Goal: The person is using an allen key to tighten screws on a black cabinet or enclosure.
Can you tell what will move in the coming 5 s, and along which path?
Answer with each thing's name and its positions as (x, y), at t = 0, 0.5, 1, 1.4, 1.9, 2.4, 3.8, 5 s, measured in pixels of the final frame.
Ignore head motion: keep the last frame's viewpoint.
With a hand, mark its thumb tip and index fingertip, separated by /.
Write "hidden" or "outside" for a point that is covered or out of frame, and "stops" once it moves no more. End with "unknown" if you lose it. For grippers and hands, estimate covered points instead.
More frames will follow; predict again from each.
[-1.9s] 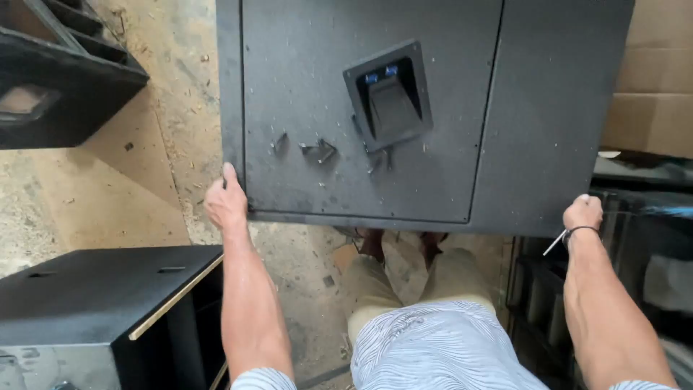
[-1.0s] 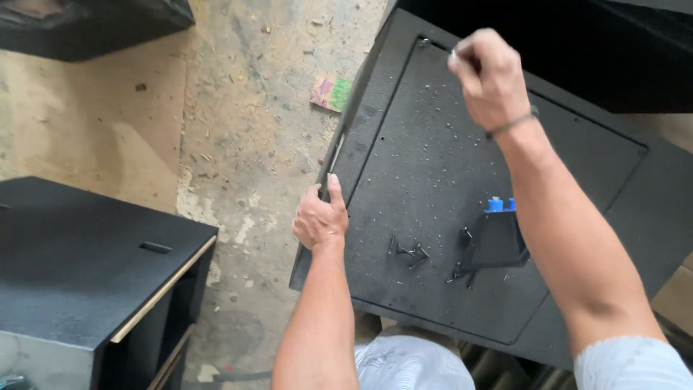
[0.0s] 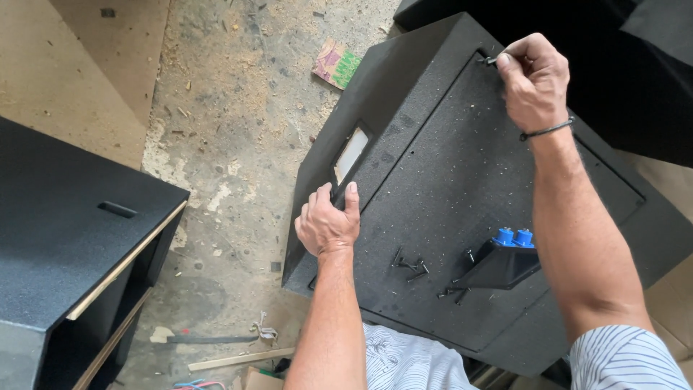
black speaker cabinet: (476, 200) (474, 196) (472, 193) (468, 195) (467, 192) (465, 194) stops
silver allen key: (496, 60) (495, 61) (580, 31) (501, 63) (498, 61) (515, 82) (500, 68) (486, 15)
right hand: (505, 58)/(507, 66) (505, 58)/(506, 72) (513, 54)/(500, 69) (499, 55)/(502, 65) (512, 60)/(505, 69) (513, 107)/(543, 109) (505, 100)/(523, 101) (492, 85)/(495, 77)

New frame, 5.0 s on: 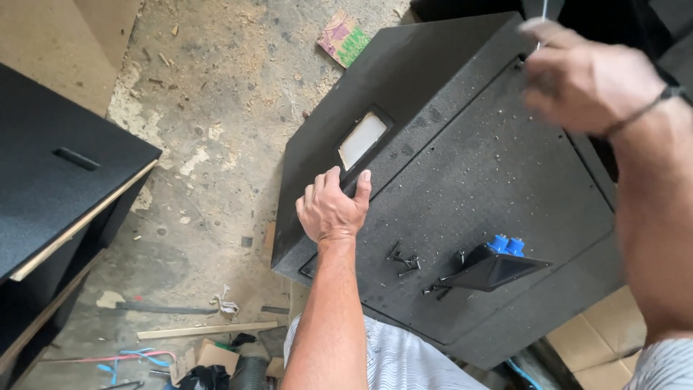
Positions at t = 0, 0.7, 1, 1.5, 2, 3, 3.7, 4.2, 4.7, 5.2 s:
black speaker cabinet: (474, 193) (474, 192) (473, 192) (476, 194) (475, 196) (492, 202) (509, 222) (486, 226) (493, 237) (499, 223)
silver allen key: (544, 16) (537, 65) (541, 4) (530, 89) (475, 42) (457, 104) (455, 78) (493, 224) (537, 215) (570, 208)
right hand: (532, 91)/(536, 84) (553, 85)/(566, 82) (537, 67)/(538, 63) (525, 132)/(549, 134) (507, 109)/(501, 106) (496, 106)/(487, 102) (515, 62)/(520, 72) (478, 161)/(485, 173) (399, 259)/(402, 255) (563, 135)/(559, 135)

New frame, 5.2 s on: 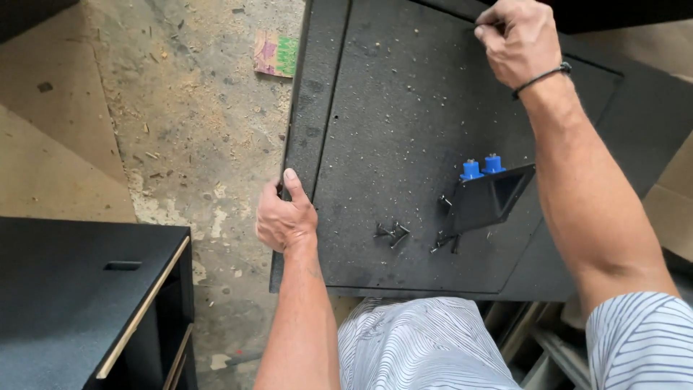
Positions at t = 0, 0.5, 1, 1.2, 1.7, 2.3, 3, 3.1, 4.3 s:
silver allen key: (517, 99) (561, 73) (539, 54) (530, 47) (508, 27) (504, 25) (499, 21) (497, 21) hidden
right hand: (482, 26)/(479, 28) (480, 43)/(481, 38) (482, 43)/(484, 38) (484, 30)/(492, 40) (505, 31)/(497, 30) (503, 26)/(497, 33) (501, 21)/(495, 27) (504, 20)/(497, 25) (486, 32)/(482, 29)

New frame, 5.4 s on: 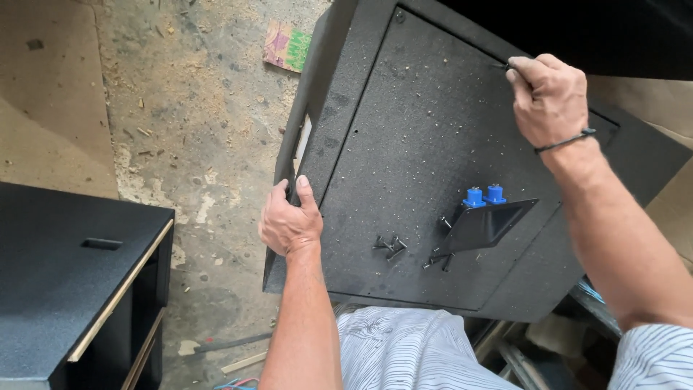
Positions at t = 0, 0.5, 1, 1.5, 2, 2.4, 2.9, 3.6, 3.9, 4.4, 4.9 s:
silver allen key: hidden (512, 118) (475, 114) (527, 24) (496, 123) (481, 111) (534, 23) (509, 117) (473, 57) (538, 15) (502, 123)
right hand: (513, 68)/(510, 62) (519, 80)/(524, 40) (507, 78)/(510, 76) (521, 72)/(512, 36) (515, 66)/(530, 52) (508, 92)/(514, 73) (522, 85)/(522, 40) (536, 93)/(523, 69) (503, 75)/(520, 84) (530, 72)/(524, 62) (501, 76)/(509, 84)

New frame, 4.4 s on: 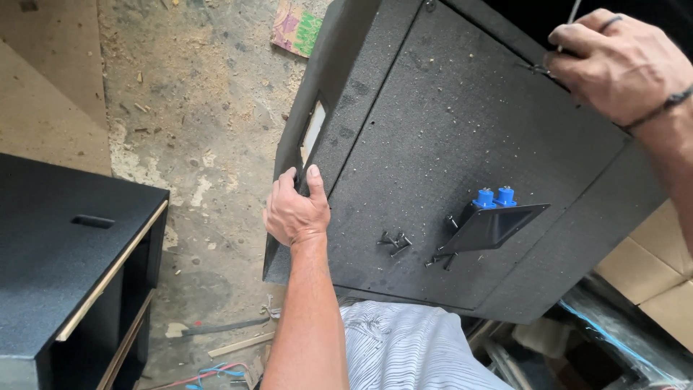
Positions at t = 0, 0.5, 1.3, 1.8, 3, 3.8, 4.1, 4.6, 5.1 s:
silver allen key: (572, 16) (523, 125) (572, 26) (586, 42) (524, 119) (607, 31) (623, 48) (536, 121) (528, 31)
right hand: (556, 75)/(550, 65) (526, 77)/(534, 86) (557, 58)/(579, 14) (598, 50)/(608, 16) (513, 176)/(508, 166) (554, 73)/(552, 75) (542, 71)/(537, 78) (574, 96)/(546, 68) (541, 72)/(537, 57)

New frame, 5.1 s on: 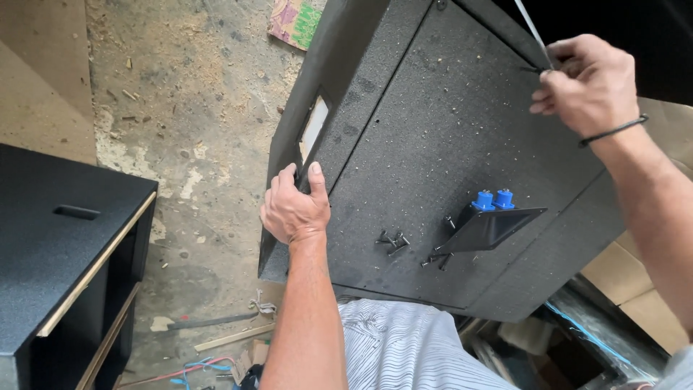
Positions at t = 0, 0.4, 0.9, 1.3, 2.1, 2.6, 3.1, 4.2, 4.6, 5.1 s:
silver allen key: (535, 32) (557, 28) (598, 14) (528, 127) (594, 29) (554, 70) (521, 130) (598, 67) (525, 121) (564, 57)
right hand: (546, 74)/(542, 59) (549, 54)/(574, 84) (552, 67)/(568, 78) (532, 74)/(535, 91) (552, 68)/(604, 28) (538, 76)/(565, 79) (555, 101)/(540, 90) (577, 70)/(613, 60) (508, 136)/(534, 153) (577, 33)/(580, 38)

